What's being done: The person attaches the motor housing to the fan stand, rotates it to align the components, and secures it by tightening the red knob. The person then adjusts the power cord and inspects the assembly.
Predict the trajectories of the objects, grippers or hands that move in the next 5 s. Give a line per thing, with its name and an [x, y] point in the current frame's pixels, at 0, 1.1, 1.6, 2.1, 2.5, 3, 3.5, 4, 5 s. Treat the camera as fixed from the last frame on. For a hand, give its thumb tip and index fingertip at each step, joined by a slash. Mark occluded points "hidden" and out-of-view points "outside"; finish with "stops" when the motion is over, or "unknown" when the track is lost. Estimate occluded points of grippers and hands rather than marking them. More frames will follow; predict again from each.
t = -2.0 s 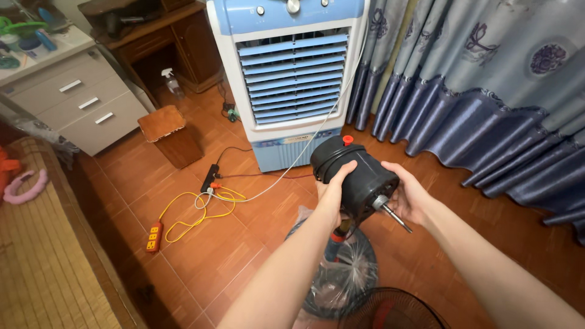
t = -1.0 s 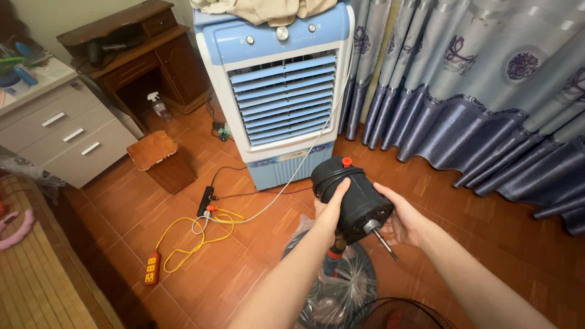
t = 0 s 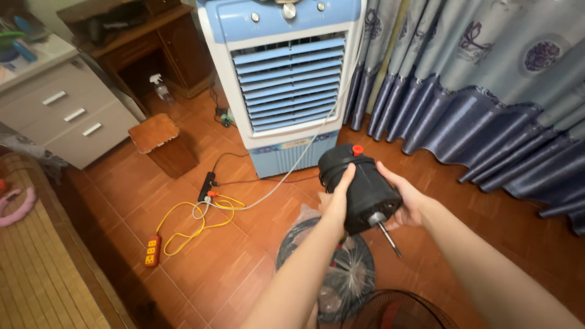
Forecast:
black fan motor housing with stand pole: [361, 188] [350, 196] [351, 192] [349, 197] [346, 196] [348, 196] [356, 192] [345, 197] [345, 198]
left hand: [353, 168]/[327, 190] [340, 183]/[316, 188] [355, 174]/[337, 143] [354, 176]/[315, 159] [345, 175]/[303, 159] [346, 166]/[297, 156] [366, 160]/[325, 160] [348, 163]/[304, 160] [341, 173]/[291, 161]
right hand: [379, 161]/[361, 188] [366, 170]/[356, 196] [375, 175]/[364, 191] [392, 185]/[375, 207] [384, 189]/[371, 206] [388, 187]/[366, 205] [393, 197]/[367, 214] [352, 170]/[354, 180] [350, 177]/[353, 182]

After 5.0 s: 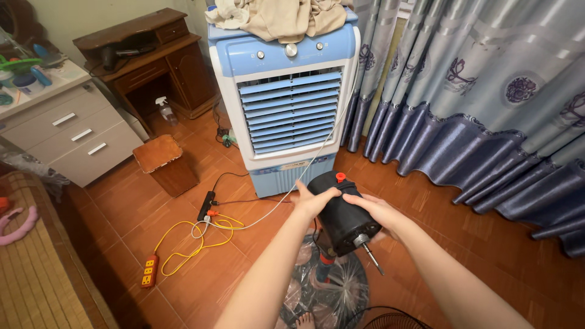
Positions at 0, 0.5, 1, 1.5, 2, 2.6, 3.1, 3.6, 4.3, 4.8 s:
black fan motor housing with stand pole: [343, 215] [345, 217] [347, 224] [345, 220] [338, 204] [341, 211] [341, 206] [334, 197] [334, 197] [340, 200]
left hand: [339, 191]/[292, 179] [337, 198]/[329, 210] [336, 203]/[341, 216] [336, 202]/[340, 219] [337, 191]/[321, 202] [325, 229]/[330, 173] [317, 224]/[330, 168] [317, 219]/[326, 172] [315, 216]/[321, 170] [315, 214]/[322, 170]
right hand: [347, 195]/[350, 200] [355, 200]/[359, 213] [356, 205]/[356, 224] [355, 206]/[356, 220] [331, 218]/[358, 182] [343, 226]/[346, 180] [344, 224]/[345, 175] [344, 230]/[341, 172] [334, 251]/[332, 230] [322, 237]/[341, 232]

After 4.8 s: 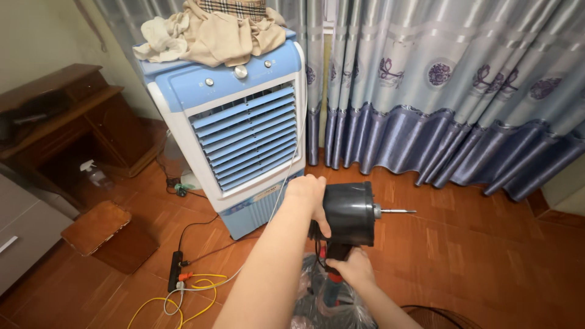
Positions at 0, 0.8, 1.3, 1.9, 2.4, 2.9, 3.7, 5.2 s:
black fan motor housing with stand pole: [338, 214] [351, 210] [352, 212] [356, 212] [352, 217] [353, 218] [351, 220] [357, 223]
left hand: [323, 237]/[313, 189] [329, 236]/[320, 186] [329, 239]/[316, 189] [322, 231]/[320, 182] [320, 239]/[318, 187] [323, 240]/[319, 191] [328, 240]/[319, 193] [350, 223]/[326, 192]
right hand: [329, 261]/[345, 248] [325, 244]/[352, 239] [326, 250]/[348, 243] [326, 252]/[345, 246] [323, 262]/[338, 248] [324, 260]/[344, 256] [325, 266]/[332, 263] [328, 266]/[334, 261]

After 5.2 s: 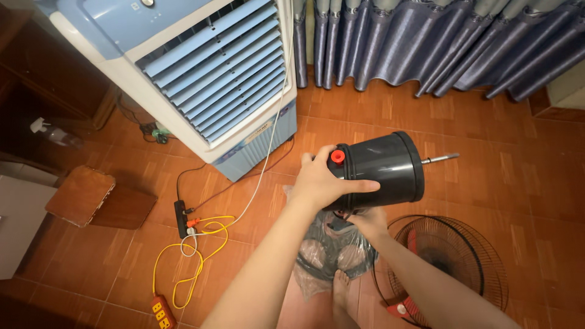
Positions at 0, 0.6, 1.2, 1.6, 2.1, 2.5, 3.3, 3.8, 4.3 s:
black fan motor housing with stand pole: [373, 174] [381, 188] [381, 194] [374, 184] [370, 181] [376, 191] [377, 196] [382, 193] [367, 171]
left hand: [374, 193]/[336, 148] [385, 215]/[346, 163] [391, 223]/[335, 182] [382, 209]/[329, 176] [376, 209]/[324, 177] [377, 215]/[325, 180] [371, 217]/[321, 175] [373, 214]/[331, 171] [370, 196]/[323, 163]
right hand: [340, 215]/[346, 208] [350, 229]/[359, 208] [358, 226]/[360, 207] [351, 215]/[353, 203] [363, 224]/[356, 219] [359, 181]/[339, 181] [345, 166]/[327, 168] [345, 162]/[327, 163] [355, 172]/[334, 173]

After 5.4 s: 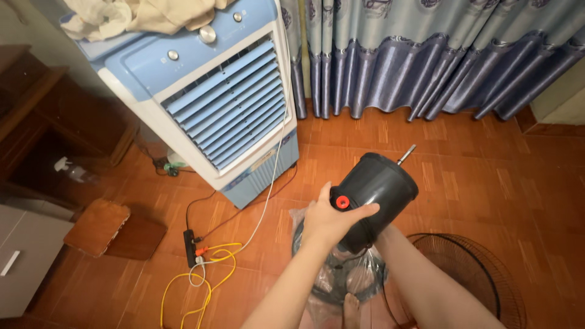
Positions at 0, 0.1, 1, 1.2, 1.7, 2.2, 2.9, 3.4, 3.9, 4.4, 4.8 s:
black fan motor housing with stand pole: [370, 199] [373, 200] [360, 191] [357, 192] [360, 187] [356, 181] [348, 178] [348, 176] [357, 174] [358, 167] [356, 145]
left hand: [374, 213]/[328, 186] [376, 216]/[326, 186] [361, 198]/[319, 179] [359, 196]/[316, 179] [362, 192]/[317, 175] [329, 187]/[307, 184] [336, 227]/[311, 219] [353, 207]/[342, 187] [360, 207]/[350, 184] [360, 201]/[353, 180] [365, 196]/[358, 169]
right hand: [370, 188]/[347, 189] [375, 187]/[348, 190] [363, 178]/[398, 162] [361, 175]/[397, 160] [362, 171]/[399, 158] [360, 165]/[396, 158] [355, 160]/[390, 151] [356, 164]/[388, 156] [377, 172]/[400, 163] [376, 225]/[381, 205] [370, 232]/[375, 212]

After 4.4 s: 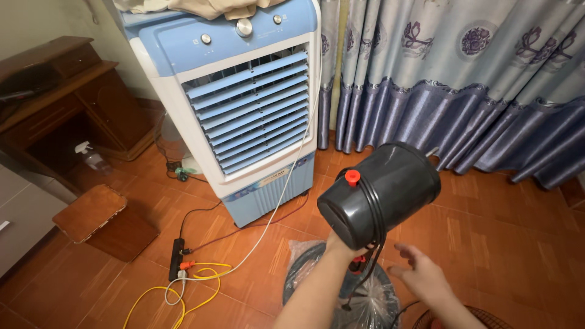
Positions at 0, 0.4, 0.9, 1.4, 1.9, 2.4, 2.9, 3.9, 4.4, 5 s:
black fan motor housing with stand pole: [379, 194] [380, 168] [380, 162] [384, 154] [389, 158] [398, 153] [387, 140] [493, 151] [506, 167] [578, 181]
left hand: [375, 233]/[370, 209] [383, 228]/[379, 196] [380, 221]/[379, 197] [385, 206]/[381, 181] [387, 215]/[385, 183] [360, 224]/[353, 214] [365, 211]/[359, 202] [438, 224]/[417, 203] [437, 233]/[420, 219] [459, 253]/[430, 222]
right hand: [391, 268]/[400, 244] [382, 275]/[391, 252] [392, 233]/[397, 208] [386, 206]/[389, 188] [374, 191]/[383, 183] [379, 184]/[391, 176] [375, 169]/[380, 167] [462, 182]/[460, 174] [476, 196]/[470, 191] [549, 205]/[539, 200]

